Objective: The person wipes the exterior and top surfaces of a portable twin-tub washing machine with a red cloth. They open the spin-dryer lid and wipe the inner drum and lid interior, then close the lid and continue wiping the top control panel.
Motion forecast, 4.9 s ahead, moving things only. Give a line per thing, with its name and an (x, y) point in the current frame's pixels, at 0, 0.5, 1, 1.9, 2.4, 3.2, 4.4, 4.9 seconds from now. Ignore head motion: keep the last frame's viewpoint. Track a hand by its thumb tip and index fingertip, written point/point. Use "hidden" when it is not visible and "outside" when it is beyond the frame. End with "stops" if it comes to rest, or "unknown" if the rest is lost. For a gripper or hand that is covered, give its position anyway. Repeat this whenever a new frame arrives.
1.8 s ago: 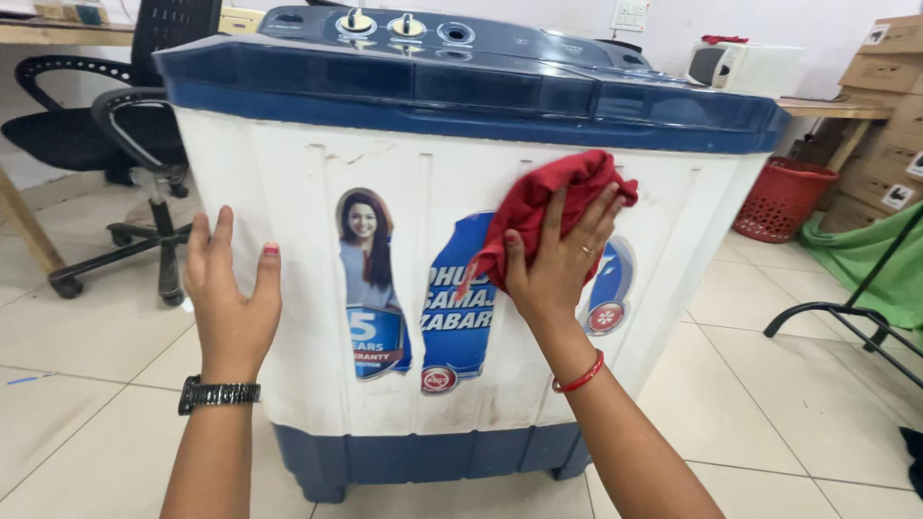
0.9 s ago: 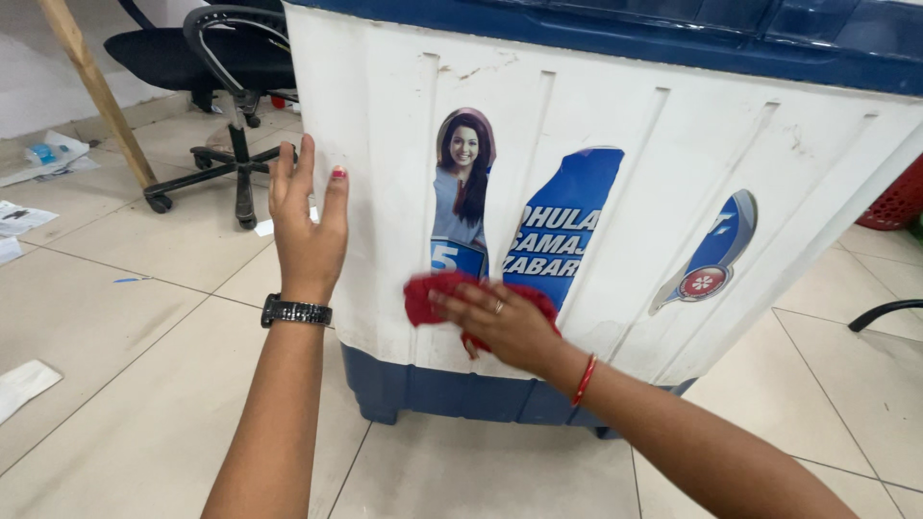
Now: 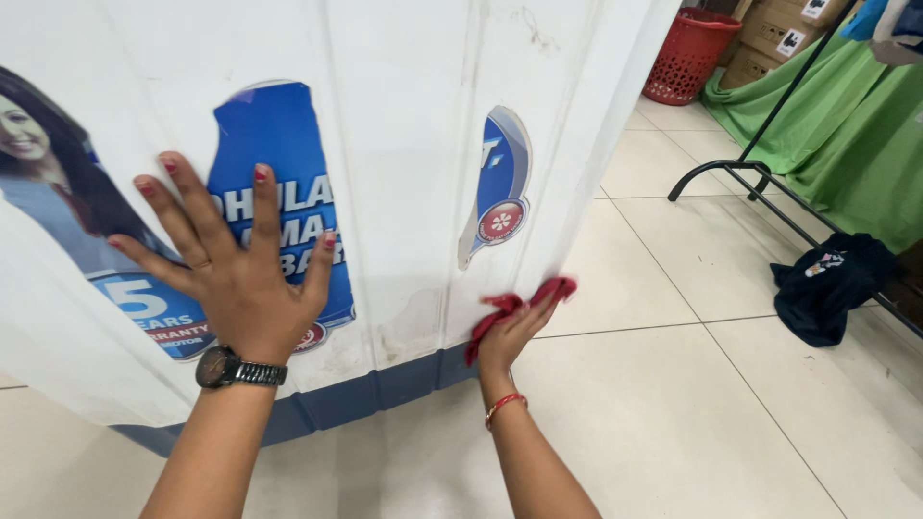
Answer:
red cloth: (516, 313) (567, 67) (521, 260) (451, 248) (465, 236) (400, 386) outside outside
left hand: (327, 241)/(266, 170) (313, 248)/(243, 180) (347, 247)/(301, 193) (346, 254)/(309, 193) (364, 260)/(316, 205) (367, 260)/(325, 210) unknown
right hand: (529, 305)/(555, 286) (559, 88)/(592, 25) (513, 287)/(527, 245) (423, 268)/(445, 238) (439, 257)/(456, 225) (434, 357)/(411, 345) outside outside

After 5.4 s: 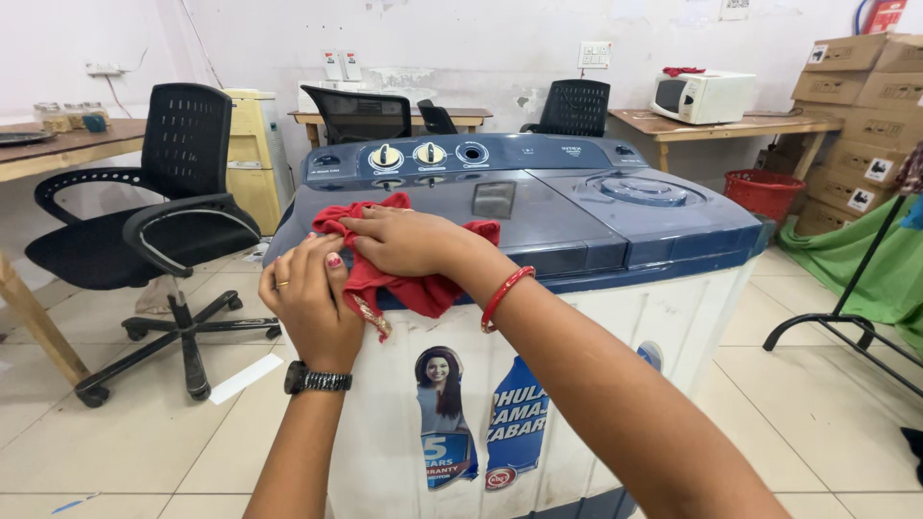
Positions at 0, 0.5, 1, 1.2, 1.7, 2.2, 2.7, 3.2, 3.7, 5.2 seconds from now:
red cloth: (401, 259) (584, 209) (374, 220) (396, 257) (696, 262) (713, 257) (723, 249) (646, 200) (720, 225) (460, 263)
left hand: (335, 257)/(345, 242) (326, 261)/(342, 241) (322, 268)/(286, 229) (327, 281)/(272, 229) (669, 224)/(644, 175) (683, 261)/(673, 229) (684, 252)/(662, 225) (677, 249)/(652, 228) (689, 253)/(665, 231) (392, 281)/(391, 268)
right hand: (367, 242)/(354, 221) (539, 201)/(550, 189) (335, 223)/(333, 201) (346, 274)/(337, 235) (677, 229)/(671, 219) (704, 231)/(687, 218) (696, 199)/(694, 203) (612, 179)/(610, 187) (672, 207)/(653, 200) (389, 255)/(394, 236)

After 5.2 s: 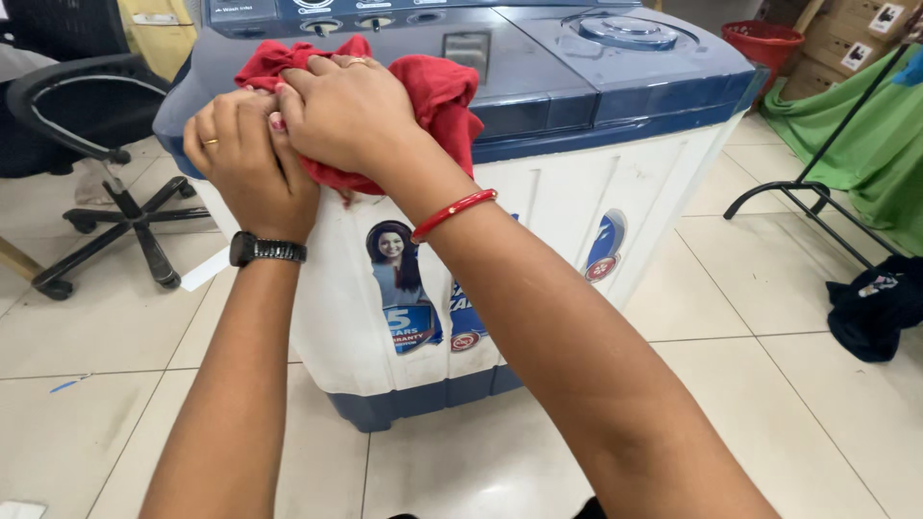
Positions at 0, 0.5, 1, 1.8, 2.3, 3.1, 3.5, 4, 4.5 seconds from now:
red cloth: (368, 112) (563, 65) (492, 98) (490, 74) (296, 56) (643, 119) (675, 123) (637, 68) (529, 60)
left hand: (276, 118)/(280, 106) (269, 111)/(277, 102) (287, 117)/(299, 103) (262, 114)/(268, 95) (268, 125)/(261, 97) (530, 21)/outside (628, 122)/(618, 72) (632, 117)/(603, 76) (628, 125)/(601, 81)
right hand: (282, 96)/(294, 79) (518, 73)/(511, 65) (437, 93)/(431, 86) (448, 53)/(470, 62) (234, 44)/(249, 38) (583, 91)/(571, 69) (662, 84)/(649, 79) (616, 45)/(625, 80) (502, 49)/(496, 44)

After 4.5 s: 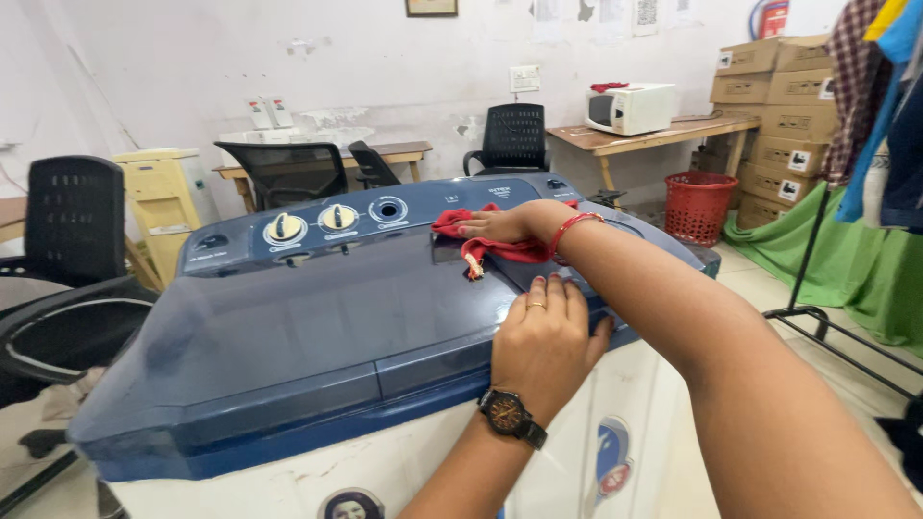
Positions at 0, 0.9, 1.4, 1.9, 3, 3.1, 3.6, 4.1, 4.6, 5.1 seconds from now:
red cloth: (490, 236) (645, 241) (590, 312) (628, 320) (374, 484) outside (403, 451) outside outside (575, 404)
left hand: (607, 322)/(567, 281) (598, 312)/(562, 279) (561, 338)/(569, 275) (317, 398)/(283, 367) (281, 413)/(281, 369) (278, 408)/(278, 361) unknown
right hand: (462, 234)/(456, 225) (608, 220)/(624, 218) (562, 281)/(559, 264) (557, 275)/(569, 293) (304, 518)/(287, 489) outside (339, 506)/(322, 487) outside outside (546, 407)/(571, 373)

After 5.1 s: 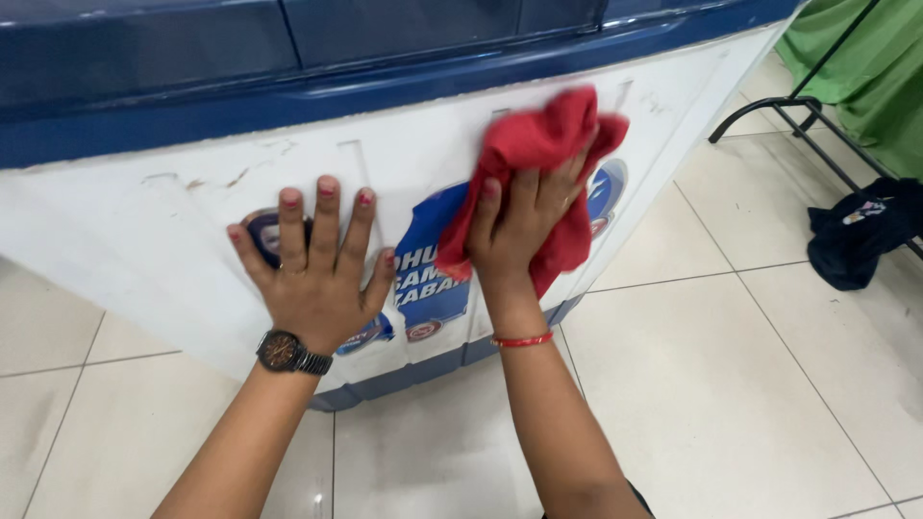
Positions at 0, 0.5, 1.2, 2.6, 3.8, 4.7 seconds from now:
red cloth: (537, 187) (552, 244) (590, 279) (370, 213) (500, 275) (633, 196)
left hand: (388, 252)/(368, 193) (403, 257)/(380, 194) (403, 258)/(376, 194) (306, 286)/(289, 228) (476, 312)/(505, 281) (616, 231)/(647, 194)
right hand: (502, 189)/(539, 151) (543, 225)/(586, 213) (640, 245)/(619, 233) (343, 255)/(320, 245) (473, 300)/(489, 266) (542, 229)/(564, 199)

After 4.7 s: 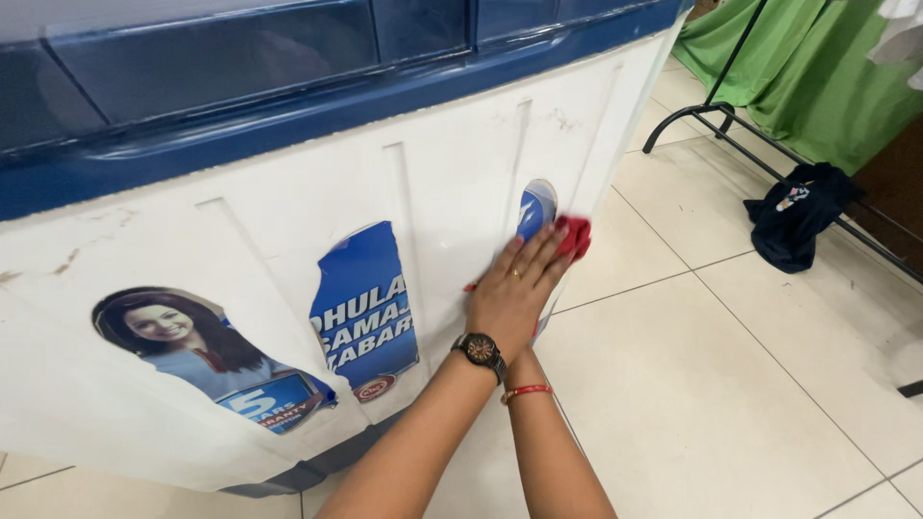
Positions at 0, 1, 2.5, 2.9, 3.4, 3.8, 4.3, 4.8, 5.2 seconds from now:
red cloth: (555, 248) (509, 350) (291, 275) (194, 472) (450, 334) outside outside (51, 111) (197, 172)
left hand: (541, 285)/(564, 247) (288, 129)/(247, 31) outside outside outside outside outside outside outside
right hand: (476, 286)/(495, 254) (509, 337)/(524, 316) (186, 331)/(208, 297) (182, 517)/(110, 507) (440, 375)/(422, 367) outside outside outside/(34, 90) (134, 160)/(201, 116)

